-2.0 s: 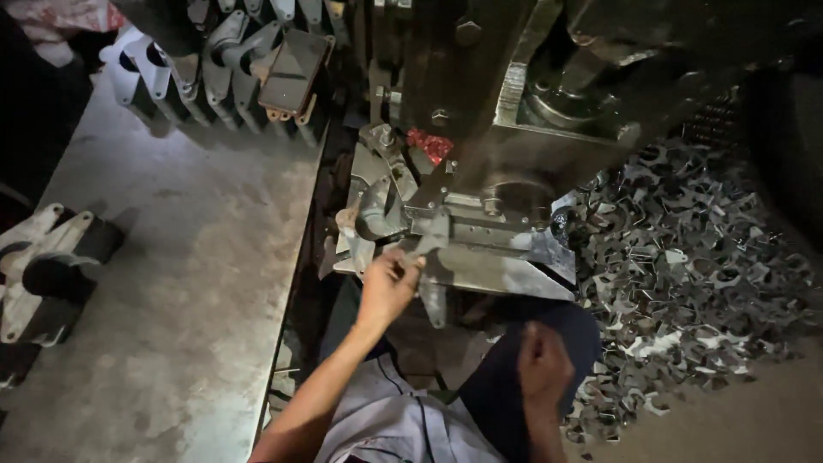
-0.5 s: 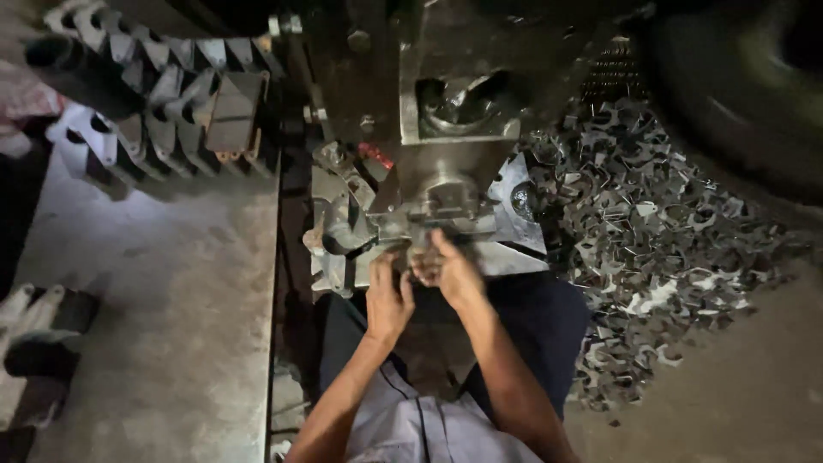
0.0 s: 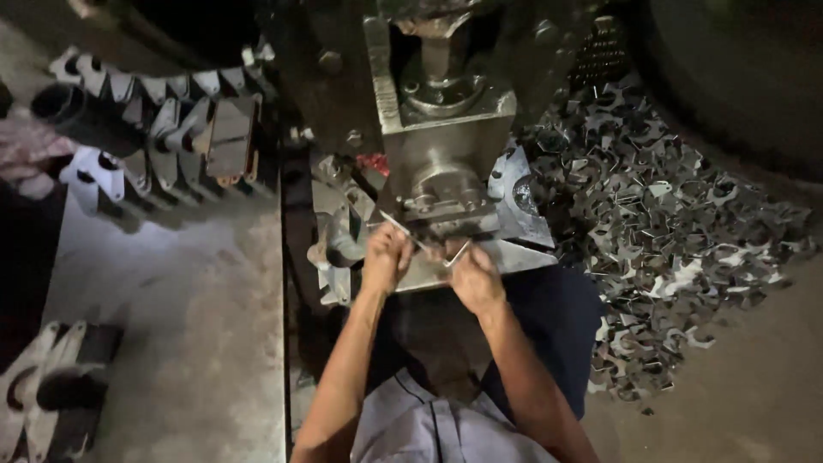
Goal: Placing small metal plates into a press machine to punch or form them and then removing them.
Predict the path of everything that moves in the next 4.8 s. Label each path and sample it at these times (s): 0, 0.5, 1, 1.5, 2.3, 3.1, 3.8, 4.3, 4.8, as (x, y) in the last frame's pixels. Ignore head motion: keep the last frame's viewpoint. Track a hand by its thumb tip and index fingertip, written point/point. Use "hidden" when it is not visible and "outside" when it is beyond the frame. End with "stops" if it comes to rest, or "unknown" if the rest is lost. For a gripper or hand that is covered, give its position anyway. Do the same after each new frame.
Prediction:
flat notched metal plate: (424, 244) (466, 226) (466, 226) (463, 218) hidden hidden hidden hidden hidden
flat notched metal plate: (323, 257) (323, 257) (330, 249) (318, 254) (409, 260) (431, 241) (471, 236) (475, 231) (599, 179)
flat notched metal plate: hidden hidden hidden hidden (326, 264) (326, 264) (326, 264) (326, 257) (403, 270)
left hand: (403, 230)/(404, 242) (423, 279)/(427, 277) (323, 244)/(295, 245) (314, 259)/(310, 262) (404, 237)/(404, 255) (418, 241)/(410, 227) (416, 284)/(419, 274) (338, 252)/(322, 273) (392, 269)/(395, 283)
right hand: (463, 250)/(447, 247) (478, 247)/(460, 234) (475, 252)/(455, 236) (468, 230)/(471, 231) (428, 269)/(426, 275) (470, 245)/(452, 239) (473, 254)/(459, 246) (458, 246)/(480, 222) (615, 215)/(584, 215)

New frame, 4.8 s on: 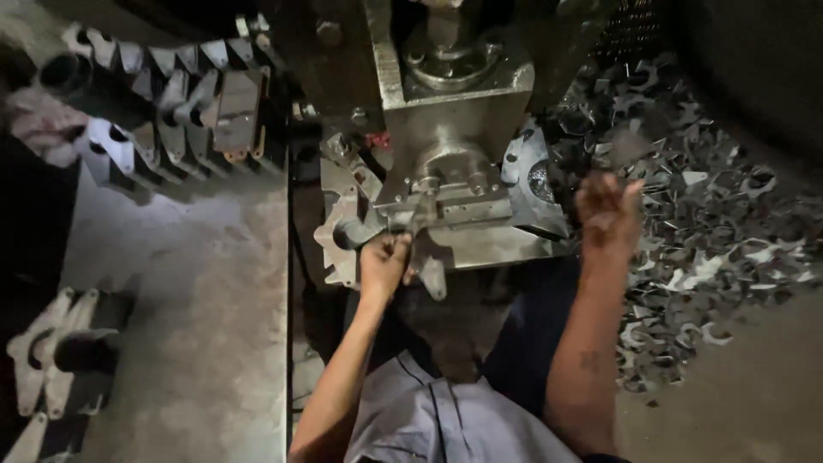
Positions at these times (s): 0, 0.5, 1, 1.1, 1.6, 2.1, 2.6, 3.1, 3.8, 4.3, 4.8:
flat notched metal plate: (418, 242) (427, 234) (437, 220) (445, 213) (458, 216) (484, 206) (493, 206) hidden hidden hidden hidden
flat notched metal plate: (329, 239) (329, 239) (329, 239) (329, 239) (329, 239) (354, 223) (355, 227) (422, 233) (429, 215) (437, 241) (465, 224)
left hand: (408, 240)/(411, 254) (412, 214)/(413, 237) (435, 235)/(423, 208) (435, 219)/(431, 196) (436, 239)/(439, 230) (353, 213)/(317, 204) (364, 227)/(350, 235) (411, 208)/(412, 229) (426, 247)/(409, 221) (427, 234)/(428, 231) (457, 246)/(462, 227)
right hand: (643, 184)/(609, 184) (440, 243)/(436, 248) (479, 216)/(450, 229) (475, 215)/(460, 215) (471, 223)/(464, 217) (477, 226)/(473, 214) (494, 212)/(494, 203) (445, 251)/(441, 251) (504, 209)/(459, 225) (478, 272)/(463, 252) (462, 261)/(455, 256)

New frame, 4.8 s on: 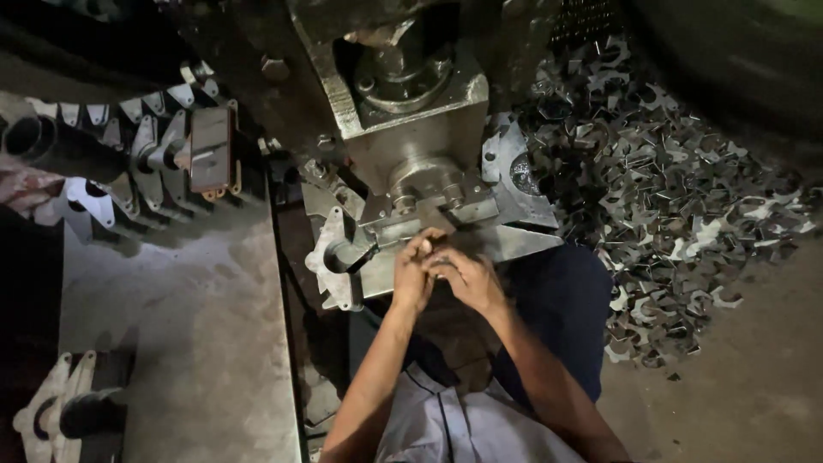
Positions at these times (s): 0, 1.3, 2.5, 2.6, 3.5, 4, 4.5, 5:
flat notched metal plate: (437, 229) (454, 199) hidden hidden hidden hidden hidden hidden
flat notched metal plate: (320, 260) (319, 231) (396, 235) (398, 237) (432, 213) (423, 229) (454, 198) (452, 197)
flat notched metal plate: hidden hidden (320, 252) (320, 252) (320, 252) (320, 252) (320, 252) (326, 223)
left hand: (435, 251)/(437, 232) (326, 243)/(310, 268) (386, 223)/(389, 244) (385, 222)/(389, 243) (418, 226)/(407, 199) (418, 231)/(423, 219) (405, 249)/(410, 244) (355, 232)/(332, 216)
right hand: (438, 267)/(431, 263) (473, 213)/(471, 193) (415, 245)/(411, 259) (417, 249)/(415, 263) (478, 204)/(445, 218) (441, 239)/(432, 236) (452, 223)/(444, 221) (442, 216)/(463, 186)

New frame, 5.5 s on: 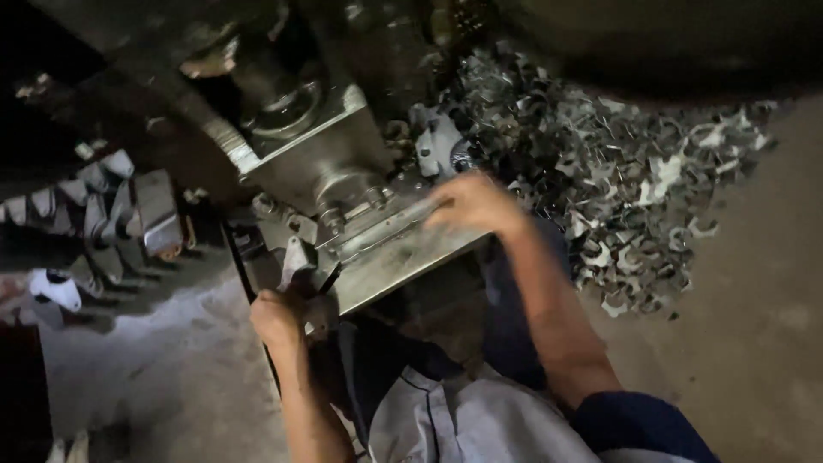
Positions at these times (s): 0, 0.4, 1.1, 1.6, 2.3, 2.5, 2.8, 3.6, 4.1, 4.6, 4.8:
flat notched metal plate: (293, 273) (297, 291) (373, 255) (387, 260) (399, 257) hidden hidden hidden (397, 206) (404, 204) (409, 203)
left hand: (291, 292)/(281, 303) (305, 297)/(300, 313) (359, 299)/(360, 299) (367, 300)/(359, 295) unknown
right hand: (430, 227)/(430, 204) (412, 267)/(397, 274) (372, 263)/(375, 283) (378, 251)/(373, 278) (429, 249)/(407, 250) unknown

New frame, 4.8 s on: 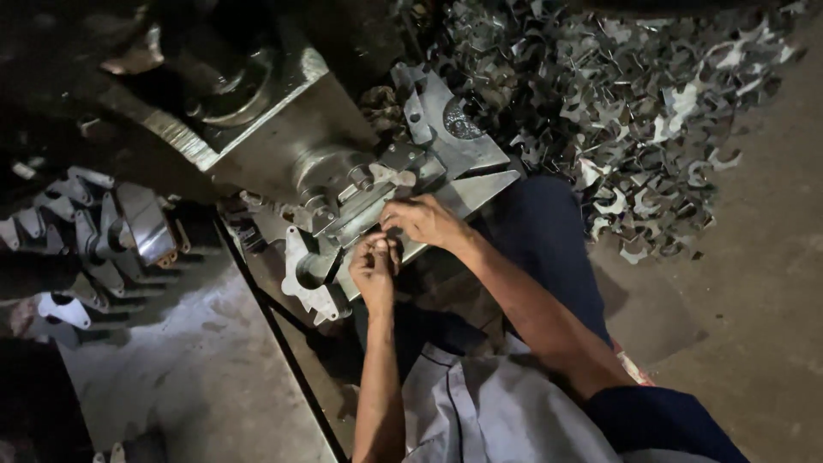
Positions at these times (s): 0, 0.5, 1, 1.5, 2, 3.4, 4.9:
flat notched metal plate: (388, 189) (373, 208) (424, 207) hidden hidden hidden hidden
flat notched metal plate: (294, 279) (279, 299) (252, 336) (302, 295) (292, 297) (329, 234) hidden
flat notched metal plate: hidden hidden hidden (288, 311) (288, 311) (288, 311) (328, 267)
left hand: (380, 242)/(386, 240) (285, 293)/(267, 311) (272, 306)/(264, 319) (329, 256)/(337, 275) (325, 277)/(329, 284) (357, 289)/(361, 282) (329, 266)/(340, 280)
right hand: (391, 219)/(385, 216) (374, 220)/(378, 180) (413, 191)/(413, 188) (367, 265)/(368, 279) (362, 257)/(367, 270) (368, 234)/(358, 236) (391, 242)/(388, 245)

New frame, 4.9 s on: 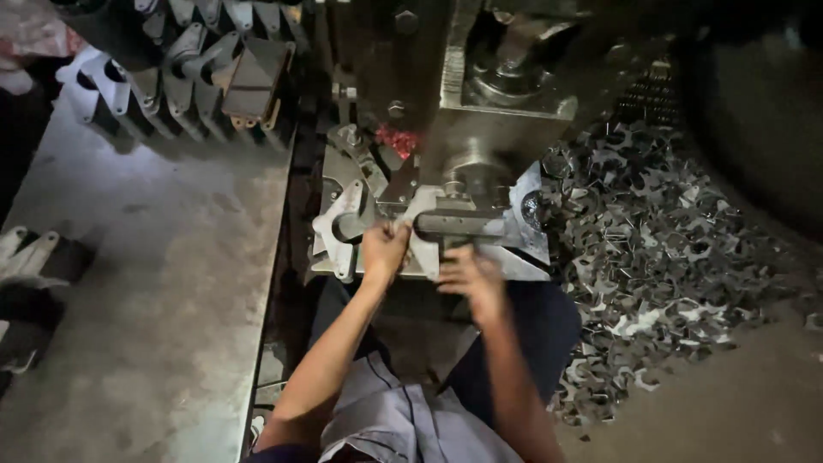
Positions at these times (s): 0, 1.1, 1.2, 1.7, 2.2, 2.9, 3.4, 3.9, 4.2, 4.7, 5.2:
flat notched metal plate: (411, 226) (441, 234) (447, 233) (450, 226) (481, 222) (474, 218) hidden hidden hidden hidden hidden
flat notched metal plate: (328, 229) (328, 229) (328, 229) (328, 229) (328, 229) (330, 220) (408, 244) (417, 236) (417, 228) (433, 246) (454, 236)
left hand: (411, 225)/(407, 242) (436, 240)/(432, 211) (437, 232)/(441, 209) (427, 244)/(433, 234) (399, 244)/(399, 231) (317, 206)/(315, 217) (404, 239)/(398, 257) (411, 226)/(405, 245) (409, 279)/(398, 266) (419, 228)/(423, 229) (422, 254)/(429, 251)
right hand: (470, 252)/(458, 252) (467, 246)/(447, 252) (473, 245)/(459, 242) (454, 248)/(447, 244) (462, 237)/(461, 232) (473, 223)/(486, 215) (550, 233)/(530, 236) (436, 257)/(436, 262) (460, 249)/(443, 255) (472, 255)/(461, 244) (467, 258)/(459, 255)

